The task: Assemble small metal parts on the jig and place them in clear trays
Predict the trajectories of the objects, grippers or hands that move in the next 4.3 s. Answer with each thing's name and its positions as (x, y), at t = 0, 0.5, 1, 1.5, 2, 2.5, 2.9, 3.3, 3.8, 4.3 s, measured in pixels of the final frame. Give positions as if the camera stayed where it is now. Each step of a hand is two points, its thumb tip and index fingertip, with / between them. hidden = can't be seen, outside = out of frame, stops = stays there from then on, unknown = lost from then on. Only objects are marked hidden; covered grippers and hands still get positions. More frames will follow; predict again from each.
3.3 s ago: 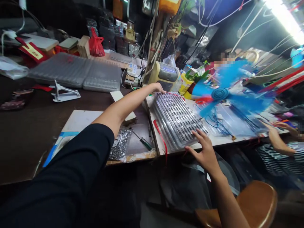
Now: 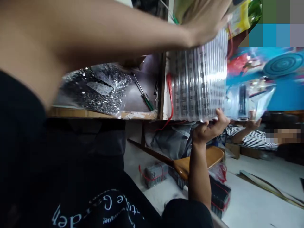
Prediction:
clear tray filled with metal parts: (211, 73) (212, 66) (215, 61) (217, 67) (228, 68) (217, 76) (231, 74) (236, 69) (223, 74) (226, 68)
right hand: (206, 123)/(216, 109) (205, 119)/(216, 108) (219, 119)/(225, 108) (212, 113)/(226, 103) (219, 112)/(229, 100) (214, 112)/(226, 101) (213, 113)/(224, 99) (231, 115)/(238, 98) (216, 114)/(231, 102) (226, 111)/(235, 101)

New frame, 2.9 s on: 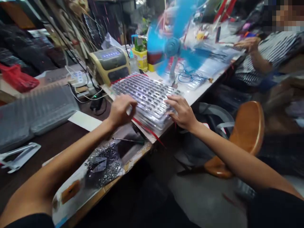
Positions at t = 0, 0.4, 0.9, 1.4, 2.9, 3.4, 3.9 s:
clear tray filled with metal parts: (146, 94) (143, 92) (145, 96) (142, 94) (150, 89) (126, 168) outside
left hand: (134, 105)/(138, 103) (161, 124)/(159, 113) (158, 119)/(156, 117) (159, 116)/(159, 113) (123, 71)/(123, 72) (7, 192)/(25, 148) outside
right hand: (166, 113)/(164, 100) (169, 108)/(165, 94) (168, 112)/(167, 98) (171, 104)/(167, 96) (176, 110)/(170, 97) unknown

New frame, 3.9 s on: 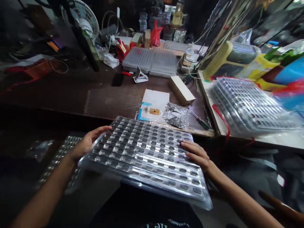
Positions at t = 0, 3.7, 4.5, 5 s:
clear tray filled with metal parts: (150, 154) (169, 89) stops
clear ribbed plastic tray cover: hidden (296, 87) (228, 97) (228, 97)
left hand: (109, 145)/(111, 129) (130, 107)/(132, 102) (132, 106)/(134, 101) (148, 101)/(148, 102)
right hand: (190, 161)/(183, 155) (273, 121)/(272, 116) (173, 104)/(169, 104) (170, 112)/(169, 113)

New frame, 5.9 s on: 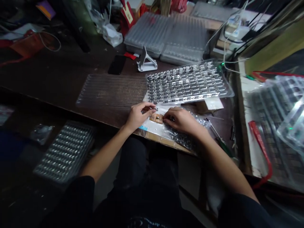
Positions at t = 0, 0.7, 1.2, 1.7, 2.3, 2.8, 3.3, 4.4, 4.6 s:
small metal clasp: (153, 109) (156, 117) (155, 116) (151, 112) (161, 116) (157, 113) (136, 109) (123, 105) (123, 105)
left hand: (154, 109)/(154, 106) (157, 117)/(158, 116) (154, 114)/(156, 114) (153, 113)/(154, 111) (162, 117)/(162, 117) (159, 115)/(159, 114) (138, 109)/(139, 108) (156, 101)/(155, 101) (155, 104)/(154, 103)
right hand: (166, 119)/(164, 119) (168, 113)/(163, 114) (162, 115)/(159, 116) (162, 116)/(159, 113) (170, 115)/(169, 115) (169, 111)/(165, 112) (157, 121)/(153, 120) (175, 116)/(174, 117) (175, 117)/(173, 117)

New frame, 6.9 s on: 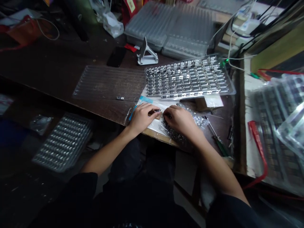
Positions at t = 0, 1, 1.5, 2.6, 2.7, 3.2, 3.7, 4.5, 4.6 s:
small metal clasp: (156, 111) (140, 111) (132, 98) (116, 97) stops
small metal clasp: hidden hidden hidden (163, 94) (164, 94) (153, 109) (152, 113) (144, 112) (144, 112)
left hand: (160, 112)/(160, 110) (143, 112)/(143, 107) (132, 99)/(133, 97) (165, 96)/(165, 96) (164, 94)/(165, 95) (153, 110)/(152, 108) (153, 112)/(155, 111) (148, 111)/(150, 109) (149, 113)/(150, 111)
right hand: (166, 114)/(164, 116) (154, 113)/(150, 113) (153, 116)/(147, 114) (168, 114)/(166, 114) (169, 114)/(165, 113) (167, 109)/(163, 109) (164, 112)/(159, 112) (156, 113)/(152, 114) (153, 115)/(151, 114)

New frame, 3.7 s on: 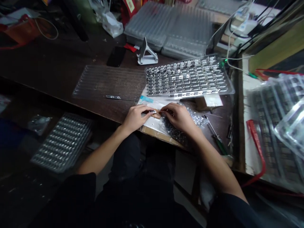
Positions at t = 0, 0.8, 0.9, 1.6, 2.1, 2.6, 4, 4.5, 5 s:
small metal clasp: (152, 112) (147, 111) (147, 112) (157, 111) (158, 110) (135, 108) (123, 97) stops
small metal clasp: hidden hidden hidden hidden hidden hidden (171, 91) (153, 111) (153, 112)
left hand: (154, 112)/(156, 110) (148, 110)/(150, 109) (149, 113)/(150, 111) (159, 112)/(159, 111) (157, 110)/(158, 110) (136, 109)/(138, 107) (172, 92)/(173, 93) (154, 111)/(153, 110) (155, 113)/(155, 112)
right hand: (164, 111)/(160, 112) (156, 113)/(152, 113) (154, 114)/(152, 114) (168, 115)/(166, 114) (170, 112)/(165, 111) (153, 113)/(150, 113) (169, 113)/(165, 112) (166, 109)/(162, 109) (165, 112)/(160, 111)

